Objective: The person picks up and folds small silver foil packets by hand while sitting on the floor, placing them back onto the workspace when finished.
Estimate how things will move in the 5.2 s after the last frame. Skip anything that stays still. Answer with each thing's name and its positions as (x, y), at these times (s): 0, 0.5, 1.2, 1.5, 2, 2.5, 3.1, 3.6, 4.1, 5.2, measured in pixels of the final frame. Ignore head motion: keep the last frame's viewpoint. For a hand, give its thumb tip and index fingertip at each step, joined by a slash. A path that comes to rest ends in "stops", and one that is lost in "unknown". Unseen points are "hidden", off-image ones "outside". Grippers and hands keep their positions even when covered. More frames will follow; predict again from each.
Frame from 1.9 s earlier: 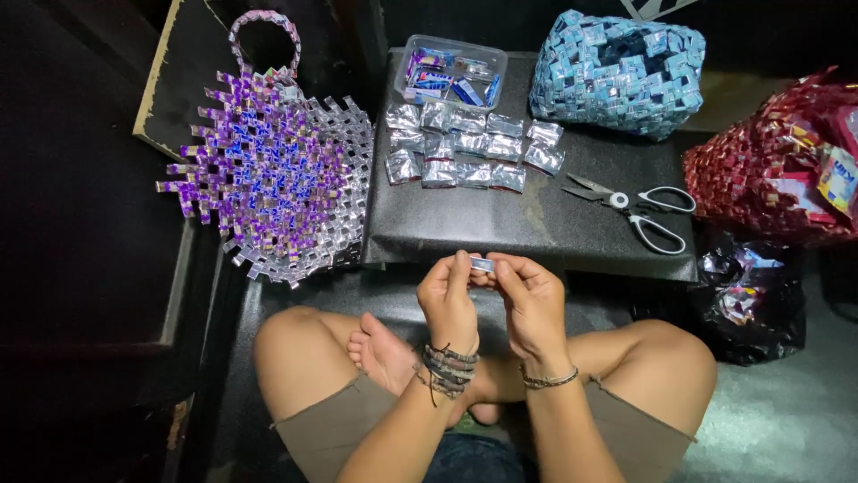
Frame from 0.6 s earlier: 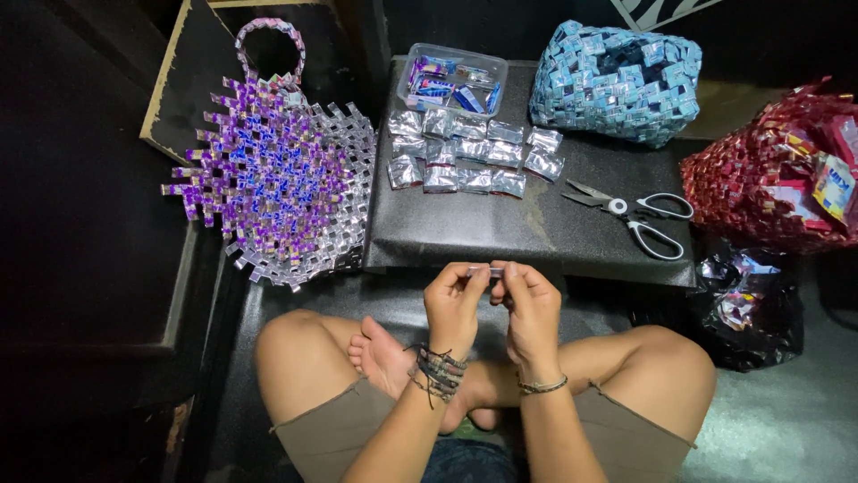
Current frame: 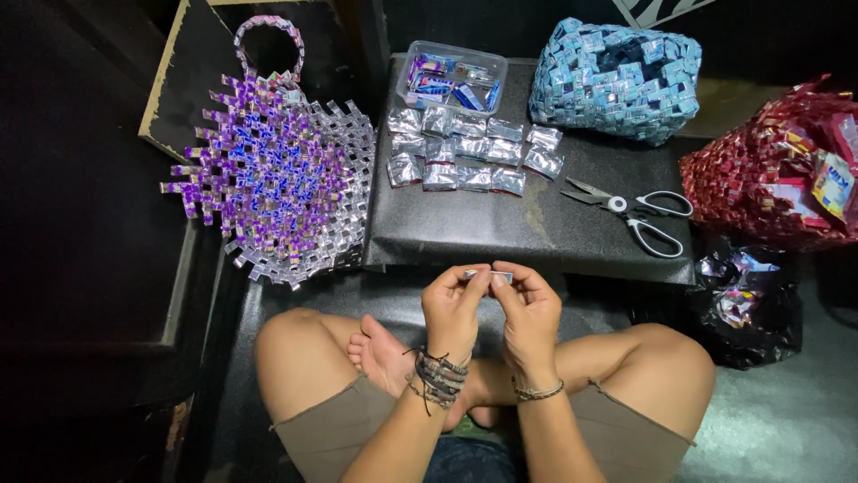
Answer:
folded silver foil strip: (489, 275) (474, 277) (485, 242) (519, 192) (598, 105) (632, 57) hidden hidden hidden hidden
silver foil packet with blue print: (507, 181) (507, 181) (507, 181) (507, 181) (507, 181) (507, 181) (507, 181) (508, 182) (481, 216) (480, 216)
left hand: (489, 272)/(490, 267) (445, 263)/(478, 268) (467, 234)/(478, 239) (456, 179)/(457, 183) (451, 165)/(456, 164) (447, 171)/(450, 170) (432, 165)/(444, 170) (463, 183)/(458, 183) (490, 206)/(485, 197) (476, 221)/(466, 228)
right hand: (492, 277)/(496, 262) (494, 276)/(493, 266) (505, 237)/(489, 250) (537, 197)/(539, 188) (615, 117)/(618, 107) (639, 76)/(648, 64) (522, 168)/(524, 154) (516, 190)/(526, 172) (491, 217)/(490, 209) (479, 222)/(488, 216)

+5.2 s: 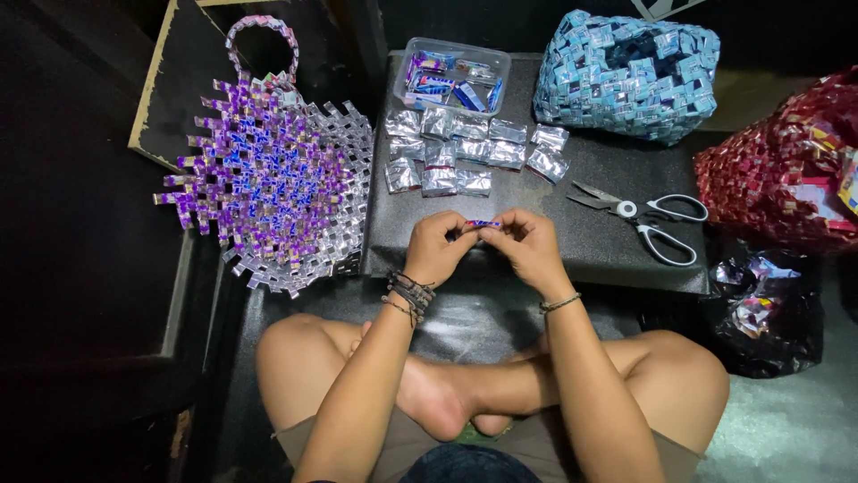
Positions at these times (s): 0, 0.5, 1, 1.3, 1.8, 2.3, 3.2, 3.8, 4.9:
left hand: (477, 234)/(467, 242) (472, 225)/(474, 226) (476, 232)/(473, 220) (470, 224)/(475, 224) (475, 226)/(473, 228) (478, 221)/(477, 223) stops
right hand: (481, 235)/(490, 228) (487, 228)/(489, 226) (482, 235)/(488, 228) (487, 230)/(488, 231) (483, 227)/(486, 225) (500, 219)/(493, 217) (487, 226)/(487, 216) (500, 215)/(489, 206) (505, 226)/(497, 221)

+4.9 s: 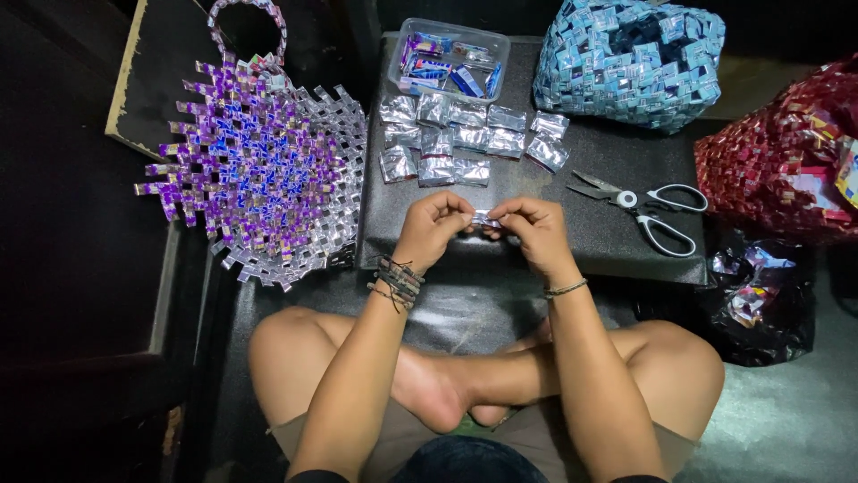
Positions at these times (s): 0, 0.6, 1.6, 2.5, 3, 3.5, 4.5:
silver foil packet with blue print: (484, 219) (479, 211) (479, 206) (485, 200) (480, 203) stops
left hand: (467, 215)/(472, 209) (471, 214)/(474, 202) (463, 194)/(477, 201) (474, 202)/(479, 209) (465, 195)/(477, 208) (480, 199)/(483, 208) (456, 186)/(476, 202)
right hand: (502, 217)/(495, 213) (487, 210)/(489, 196) (494, 201)/(493, 197) (478, 193)/(482, 198) (495, 190)/(489, 198) stops

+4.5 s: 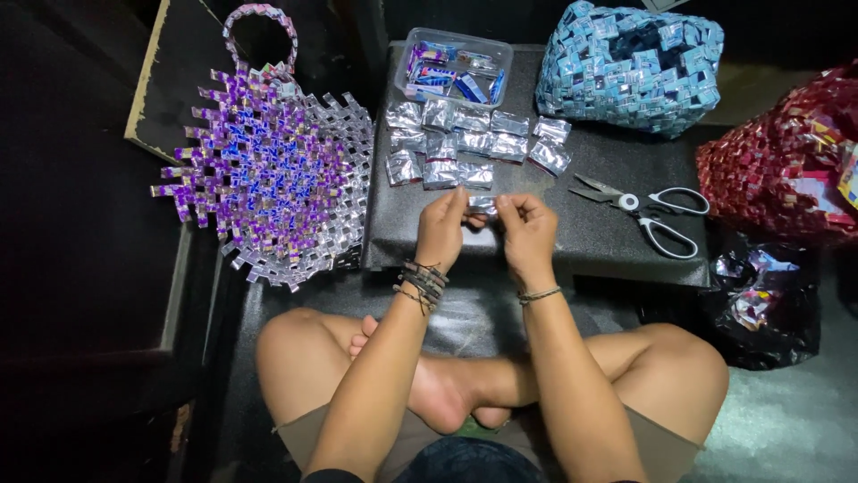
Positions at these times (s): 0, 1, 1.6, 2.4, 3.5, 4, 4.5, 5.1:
silver foil packet with blue print: (481, 205) (485, 210) (476, 206) (477, 210) (481, 205) (484, 209) (482, 213) (488, 229)
left hand: (460, 190)/(479, 206) (475, 206)/(478, 208) (460, 196)/(473, 206) (466, 206)/(468, 209) (464, 203)/(472, 199) (473, 218)/(478, 188) (470, 218)/(477, 192) (473, 229)/(481, 214)
right hand: (498, 198)/(496, 204) (488, 203)/(490, 211) (496, 199)/(488, 209) (490, 203)/(490, 207) (501, 199)/(489, 197) (499, 210)/(494, 196) (495, 223)/(496, 217) (506, 224)/(500, 226)

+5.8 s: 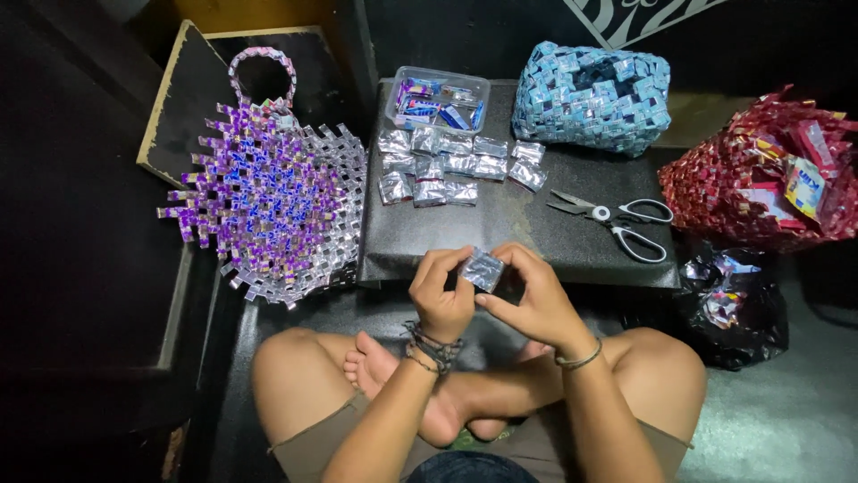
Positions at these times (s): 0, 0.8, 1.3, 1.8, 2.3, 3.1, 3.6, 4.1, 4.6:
silver foil packet with blue print: (481, 271) (499, 308) (508, 318) (510, 343) (521, 339) (519, 335) (527, 349) stops
left hand: (460, 264)/(474, 251) (490, 299)/(481, 298) (497, 317)/(494, 302) (501, 342)/(503, 330) (518, 328)/(504, 330) (508, 335)/(505, 312) (524, 347)/(522, 332) (519, 349)/(507, 326) (517, 350)/(518, 333)
right hand: (478, 301)/(492, 277) (501, 318)/(527, 285) (517, 330)/(532, 303) (518, 346)/(525, 332) (523, 331)/(557, 310) (518, 331)/(540, 310) (532, 340)/(540, 334) (531, 347)/(558, 336) (528, 348)/(549, 342)

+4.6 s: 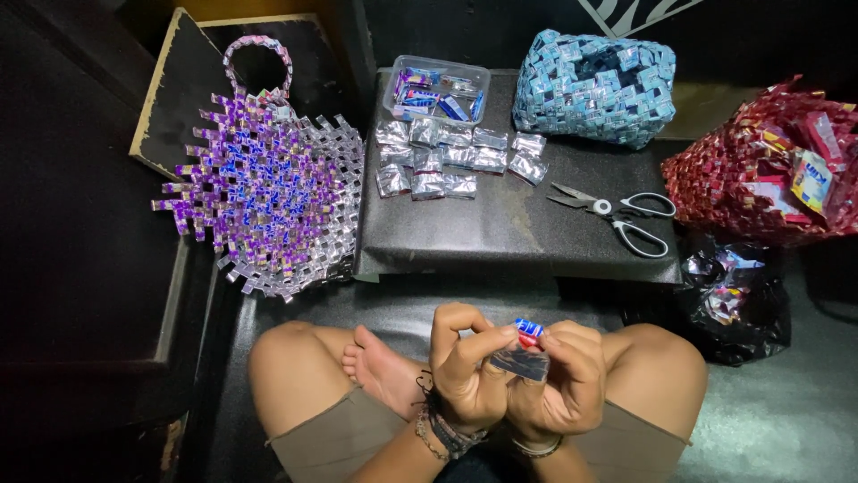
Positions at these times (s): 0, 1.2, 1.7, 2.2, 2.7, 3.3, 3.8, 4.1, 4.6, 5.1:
silver foil packet with blue print: (521, 352) (502, 369) (495, 316) (486, 268) (476, 218) (469, 217) (471, 215) (471, 218) (468, 215) (474, 206)
left hand: (512, 348)/(513, 331) (470, 379)/(479, 362) (483, 314)/(474, 326) (479, 272)/(478, 263) (466, 219)/(467, 216) (457, 211)/(460, 214) (468, 214)/(466, 214) (461, 212)/(462, 213) (456, 216)/(457, 208) (468, 218)/(466, 215)
right hand: (523, 345)/(544, 340) (529, 382)/(535, 379) (510, 320)/(516, 331) (501, 269)/(512, 260) (474, 215)/(475, 217) (483, 212)/(477, 215) (475, 213)/(472, 214) (479, 212)/(474, 213) (487, 212)/(483, 206) (484, 222)/(485, 213)

